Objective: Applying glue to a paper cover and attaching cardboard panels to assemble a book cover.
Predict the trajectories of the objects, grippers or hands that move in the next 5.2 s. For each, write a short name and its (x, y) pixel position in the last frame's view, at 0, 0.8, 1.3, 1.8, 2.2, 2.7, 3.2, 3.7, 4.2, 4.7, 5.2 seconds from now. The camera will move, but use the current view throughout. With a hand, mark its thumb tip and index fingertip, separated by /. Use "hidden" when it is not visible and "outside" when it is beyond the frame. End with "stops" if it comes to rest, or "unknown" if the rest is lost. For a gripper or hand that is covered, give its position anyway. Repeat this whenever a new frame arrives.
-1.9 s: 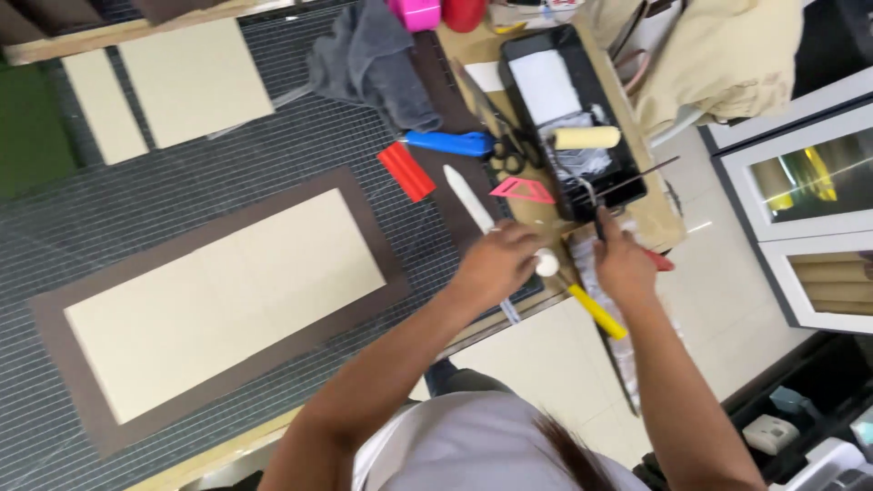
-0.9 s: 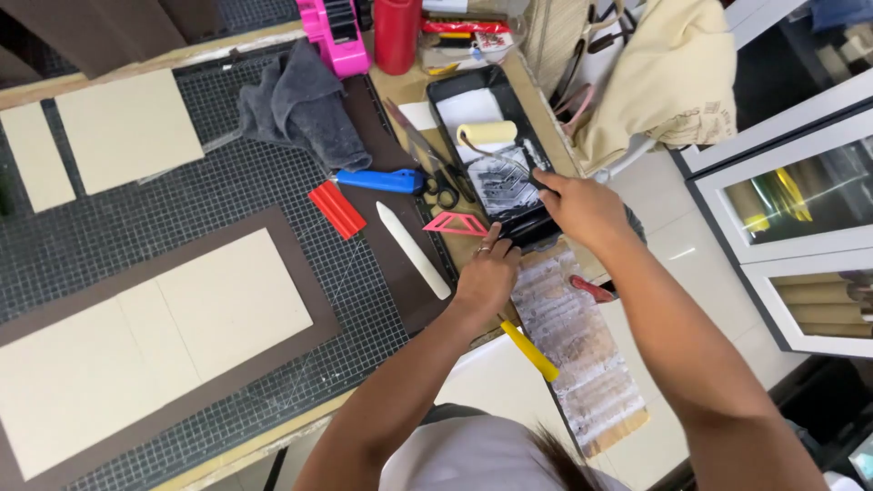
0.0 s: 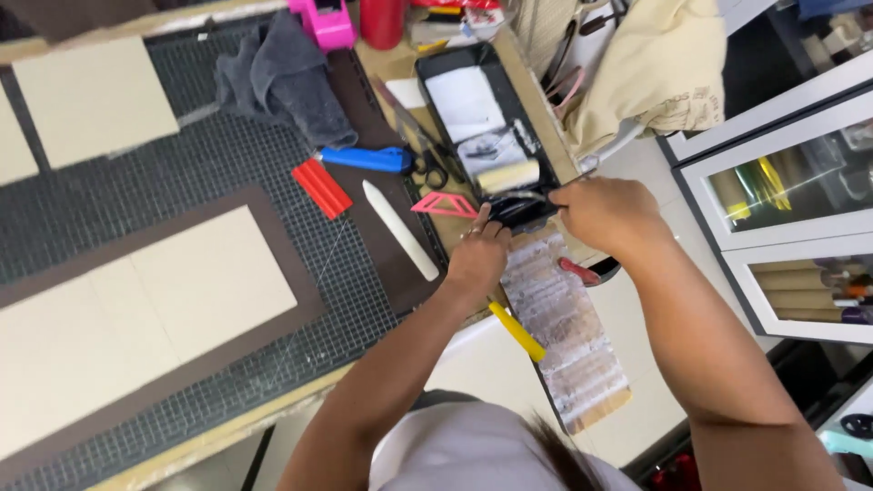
foam glue roller with black handle: (513, 191) (492, 146) (479, 140) (268, 288) (274, 275) (197, 303) (267, 268) (276, 260) (136, 327) (233, 286) (267, 264)
left hand: (503, 249)/(504, 239) (504, 247)/(506, 239) (493, 266)/(502, 241) (185, 377)/(154, 373) (183, 365)/(133, 370) (194, 362)/(137, 365) (184, 362)/(131, 370) (186, 362)/(134, 369) (193, 363)/(137, 367) (194, 364)/(132, 372) (183, 364)/(124, 378)
right hand: (561, 202)/(554, 201) (543, 173)/(537, 171) (551, 179)/(538, 152) (359, 237)/(328, 234) (355, 212)/(328, 216) (284, 237)/(265, 239) (342, 208)/(316, 212) (354, 200)/(327, 203) (228, 254)/(207, 259) (299, 225)/(283, 226) (335, 203)/(311, 204)

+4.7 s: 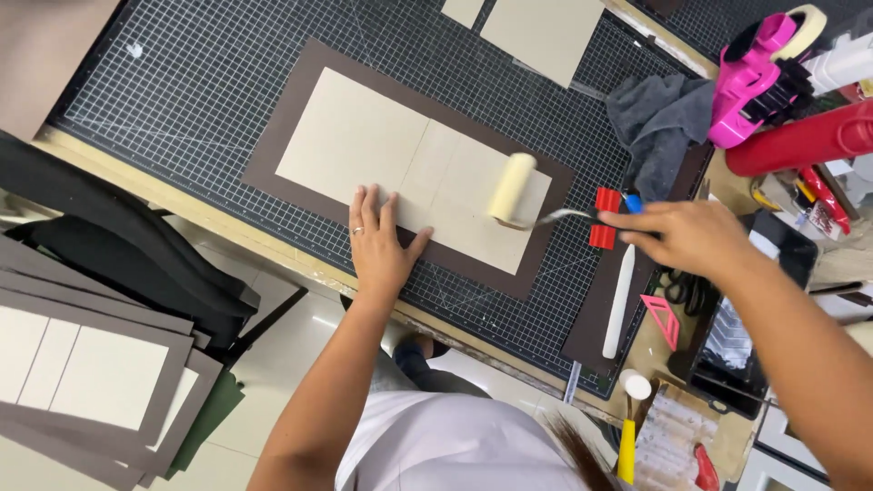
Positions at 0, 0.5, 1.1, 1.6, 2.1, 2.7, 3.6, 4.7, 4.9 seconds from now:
foam glue roller with black handle: (535, 222) (554, 227) (466, 188) (420, 167) (364, 139) (335, 123) (333, 125) (514, 201) (547, 222)
right hand: (622, 234)/(602, 220) (648, 242)/(625, 222) (549, 202)/(529, 186) (507, 179)/(488, 164) (451, 155)/(431, 140) (427, 141)/(409, 126) (420, 130)/(402, 116) (603, 218)/(579, 196) (637, 235)/(613, 213)

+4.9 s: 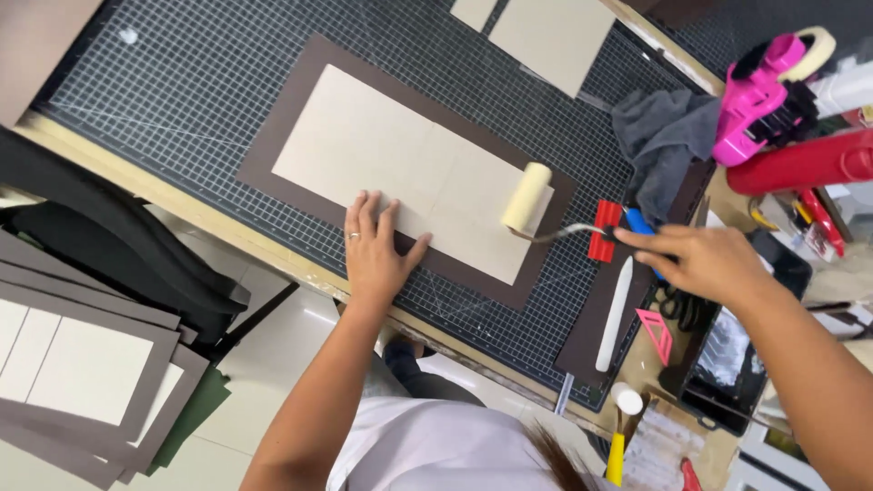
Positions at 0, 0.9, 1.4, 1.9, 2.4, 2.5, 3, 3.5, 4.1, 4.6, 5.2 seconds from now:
foam glue roller with black handle: (548, 236) (566, 280) (526, 278) (528, 278) (477, 249) (476, 247) (386, 206) (336, 175) (342, 180) (304, 160) (427, 230)
left hand: (428, 236)/(394, 203) (429, 235)/(395, 207) (426, 237)/(393, 204) (423, 233)/(394, 206) (311, 180)/(279, 149) (315, 181)/(287, 146) (295, 179)/(274, 140) (289, 174)/(269, 137) (278, 172)/(243, 134) (278, 175)/(239, 137) (275, 173)/(248, 139)
right hand: (639, 256)/(616, 231) (669, 315)/(641, 292) (604, 310)/(584, 291) (611, 311)/(587, 282) (562, 268)/(543, 250) (560, 266)/(541, 248) (469, 235)/(453, 215) (420, 204)/(405, 184) (416, 196)/(402, 176) (388, 183)/(375, 165) (508, 263)/(491, 239)

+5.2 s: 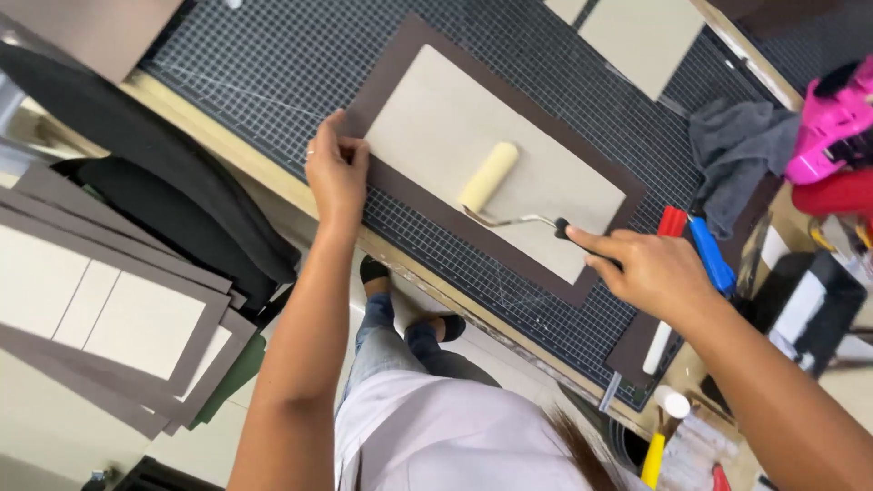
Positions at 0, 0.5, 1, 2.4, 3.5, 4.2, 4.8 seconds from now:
foam glue roller with black handle: (507, 221) (595, 296) (592, 294) (645, 214) (858, 364) (614, 308) (593, 301)
white bone folder: (660, 341) (660, 341) (660, 341) (660, 341) (653, 315) (396, 118) (363, 84)
left hand: (360, 150)/(340, 114) (356, 146)/(345, 118) (359, 147)/(351, 122) (510, 253)/(509, 201) (645, 333)/(650, 341) (367, 103)/(342, 86) (344, 72)/(330, 72)
right hand: (591, 261)/(572, 235) (690, 341)/(662, 307) (688, 333)/(660, 304) (599, 281)/(608, 273) (753, 412)/(776, 414) (684, 369)/(687, 329) (678, 347)/(664, 311)

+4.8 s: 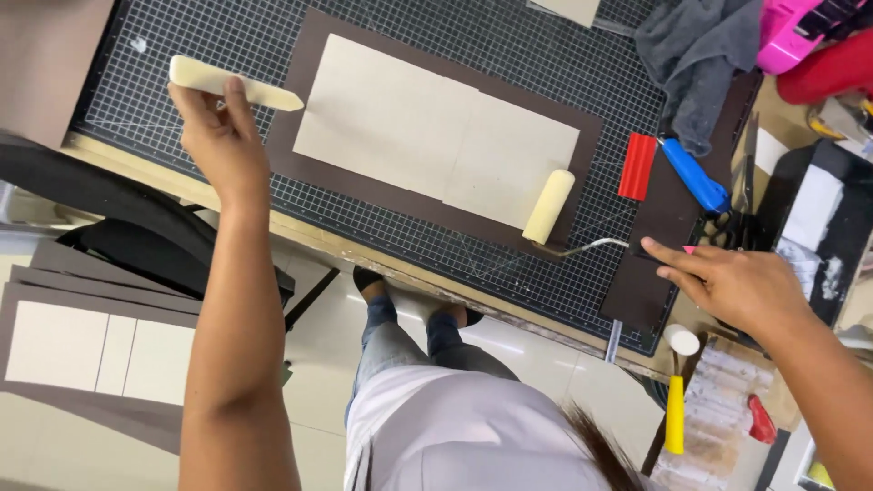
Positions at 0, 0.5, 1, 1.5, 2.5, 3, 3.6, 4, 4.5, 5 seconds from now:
foam glue roller with black handle: (573, 250) (541, 233) (440, 195) (356, 167) (334, 163) (328, 167) (318, 169) (364, 188) (484, 235) (557, 279)
white bone folder: (235, 85) (233, 78) (239, 66) (250, 48) (227, 31) (491, 35) (621, 148) (644, 161) (632, 158) (627, 158)
left hand: (226, 79)/(217, 84) (232, 76)/(225, 88) (243, 62)/(227, 65) (255, 45)/(234, 51) (225, 19)/(207, 18) (492, 43)/(473, 27) (623, 150)/(629, 131) (629, 163)/(663, 141) (623, 163)/(655, 135) (625, 160)/(652, 131)
right hand: (669, 277)/(647, 243) (633, 255)/(612, 221) (525, 210)/(505, 180) (438, 178)/(419, 154) (413, 176)/(398, 148) (422, 189)/(420, 178) (507, 222)/(514, 235) (484, 228)/(494, 239) (562, 254)/(551, 238) (655, 300)/(630, 272)

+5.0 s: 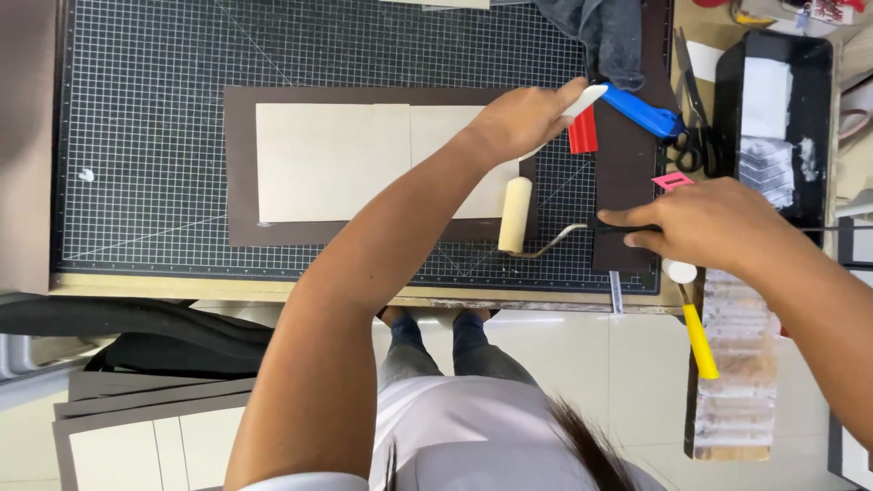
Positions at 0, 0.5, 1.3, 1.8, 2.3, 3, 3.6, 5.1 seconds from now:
foam glue roller with black handle: (540, 251) (542, 233) (476, 163) (473, 151) (476, 160) (503, 258) (389, 247) (379, 133)
white bone folder: (567, 115) (509, 52) (459, 65) (458, 64) (459, 69) (393, 26) (104, 179) (21, 170)
cream cardboard cover panel: (457, 145) (457, 145) (457, 145) (457, 145) (458, 163) stops
left hand: (564, 118)/(580, 82) (516, 57)/(505, 26) (460, 67)/(458, 50) (459, 67)/(457, 49) (458, 70)/(456, 55) (391, 34)/(378, 0) (90, 180)/(73, 170) outside
right hand: (636, 241)/(606, 221) (618, 298)/(601, 254) (500, 238)/(508, 208) (499, 222)/(507, 195) (499, 231)/(508, 203) (543, 355)/(552, 310) (475, 271)/(456, 241) (458, 201)/(451, 165)

